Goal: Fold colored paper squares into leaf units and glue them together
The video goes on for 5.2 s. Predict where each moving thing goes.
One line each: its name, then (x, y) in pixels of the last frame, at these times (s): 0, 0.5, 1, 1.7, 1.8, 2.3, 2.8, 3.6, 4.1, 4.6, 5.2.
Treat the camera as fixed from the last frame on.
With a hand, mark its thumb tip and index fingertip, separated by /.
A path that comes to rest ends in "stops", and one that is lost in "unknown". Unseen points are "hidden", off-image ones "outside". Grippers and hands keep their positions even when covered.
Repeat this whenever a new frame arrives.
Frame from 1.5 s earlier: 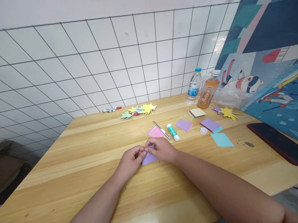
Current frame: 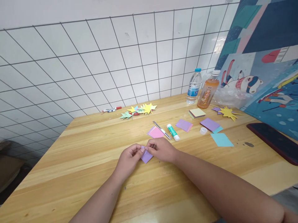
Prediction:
purple folded paper: (147, 155) (148, 152) (142, 145) (144, 148) (144, 148) (142, 149) (142, 149) (142, 150) (144, 149) stops
left hand: (146, 149)/(145, 152) (147, 151)/(146, 151) (139, 144)/(139, 145) (147, 151)/(147, 151) (146, 149)/(146, 152) (144, 148)/(144, 151) (141, 146)/(144, 149) (138, 143)/(142, 150) (142, 145)/(143, 150) (147, 152)/(146, 153) (147, 152)/(145, 155)
right hand: (147, 149)/(148, 151) (148, 146)/(148, 148) (151, 137)/(145, 139) (148, 147)/(147, 146) (148, 147)/(146, 145) (149, 148)/(146, 146) (152, 148)/(145, 147) (150, 149)/(141, 149) (148, 146)/(146, 142) (149, 147)/(144, 140) (148, 146)/(145, 138)

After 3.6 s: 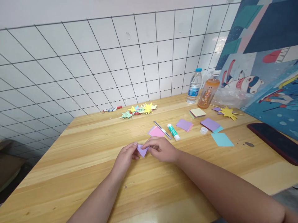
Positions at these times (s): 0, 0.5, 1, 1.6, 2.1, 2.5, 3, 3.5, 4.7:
purple folded paper: (142, 150) (145, 149) (148, 150) (147, 148) (147, 150) (147, 149) (149, 151) stops
left hand: (139, 142)/(142, 150) (142, 144)/(143, 149) (147, 151)/(147, 153) (147, 151)/(146, 154) (146, 149)/(145, 149) (145, 148)/(145, 149) (146, 149)/(147, 153) (144, 147)/(145, 151) (146, 150)/(146, 153)
right hand: (150, 149)/(141, 148) (149, 146)/(147, 142) (149, 147)/(145, 140) (148, 145)/(145, 137) (149, 147)/(147, 147) (149, 145)/(148, 144) (148, 147)/(147, 146) (149, 147)/(144, 147) (147, 149)/(148, 151)

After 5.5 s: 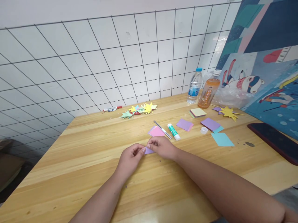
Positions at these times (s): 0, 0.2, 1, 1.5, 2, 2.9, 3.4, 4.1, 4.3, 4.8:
purple folded paper: (149, 151) (149, 151) (143, 142) (143, 141) (145, 142) (147, 143) (147, 143) (147, 147) stops
left hand: (146, 149)/(146, 152) (146, 150)/(146, 152) (142, 146)/(140, 145) (145, 148)/(142, 149) (147, 148)/(147, 152) (147, 148)/(145, 151) (146, 148)/(144, 153) (146, 150)/(146, 151) stops
right hand: (148, 146)/(148, 149) (148, 146)/(149, 148) (150, 150)/(142, 150) (146, 146)/(145, 145) (147, 146)/(147, 145) (144, 148)/(150, 148) (146, 147)/(150, 149) (146, 144)/(149, 147) stops

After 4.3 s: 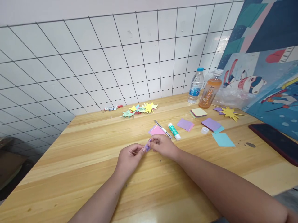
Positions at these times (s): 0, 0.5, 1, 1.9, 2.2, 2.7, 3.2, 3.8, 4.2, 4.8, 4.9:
purple folded paper: (148, 146) (148, 147) (147, 145) (141, 142) (142, 142) (143, 142) (143, 143) stops
left hand: (146, 149)/(147, 150) (146, 148)/(148, 149) (143, 146)/(144, 148) (145, 145)/(143, 142) (146, 146)/(144, 143) (147, 147)/(145, 142) (148, 149)/(146, 143) (147, 148)/(144, 144) (149, 147)/(144, 141) (148, 147)/(146, 147) (148, 147)/(146, 147)

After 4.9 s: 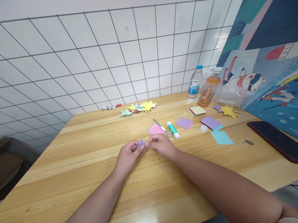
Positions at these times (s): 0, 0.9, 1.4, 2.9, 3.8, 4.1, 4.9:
purple folded paper: (142, 144) (144, 146) (148, 149) (142, 146) stops
right hand: (145, 142)/(148, 147) (147, 149)/(144, 141) (148, 143)/(146, 140) (148, 144)/(145, 144) (146, 144)/(144, 142) (146, 145)/(144, 135) (149, 144)/(146, 143)

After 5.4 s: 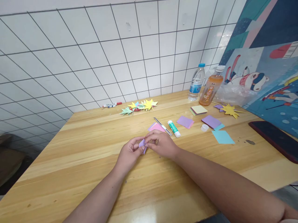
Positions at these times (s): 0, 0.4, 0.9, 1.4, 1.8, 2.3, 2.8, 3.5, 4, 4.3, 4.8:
purple folded paper: (143, 145) (142, 145) (143, 143) (142, 146) (145, 144) (144, 145) (148, 149) (129, 138) stops
pink paper square: (156, 127) (156, 127) (156, 127) (156, 127) (156, 127) (156, 127) (156, 127) (154, 129) (154, 129) (149, 131) (141, 144)
left hand: (148, 146)/(146, 138) (146, 145)/(144, 137) (147, 145)/(144, 137) (149, 148)/(144, 136) (144, 144)/(141, 134) (148, 148)/(142, 136) (148, 151)/(147, 137) (130, 139)/(124, 129) (140, 143)/(142, 144) (135, 140)/(147, 146) (140, 140)/(143, 142)
right hand: (147, 144)/(145, 143) (146, 142)/(145, 145) (147, 144)/(147, 142) (146, 145)/(145, 143) (149, 146)/(150, 147) (145, 145)/(148, 146) (146, 142)/(148, 144) (158, 136)/(155, 134) (159, 133)/(155, 129) (154, 133)/(151, 135) (149, 148)/(144, 145)

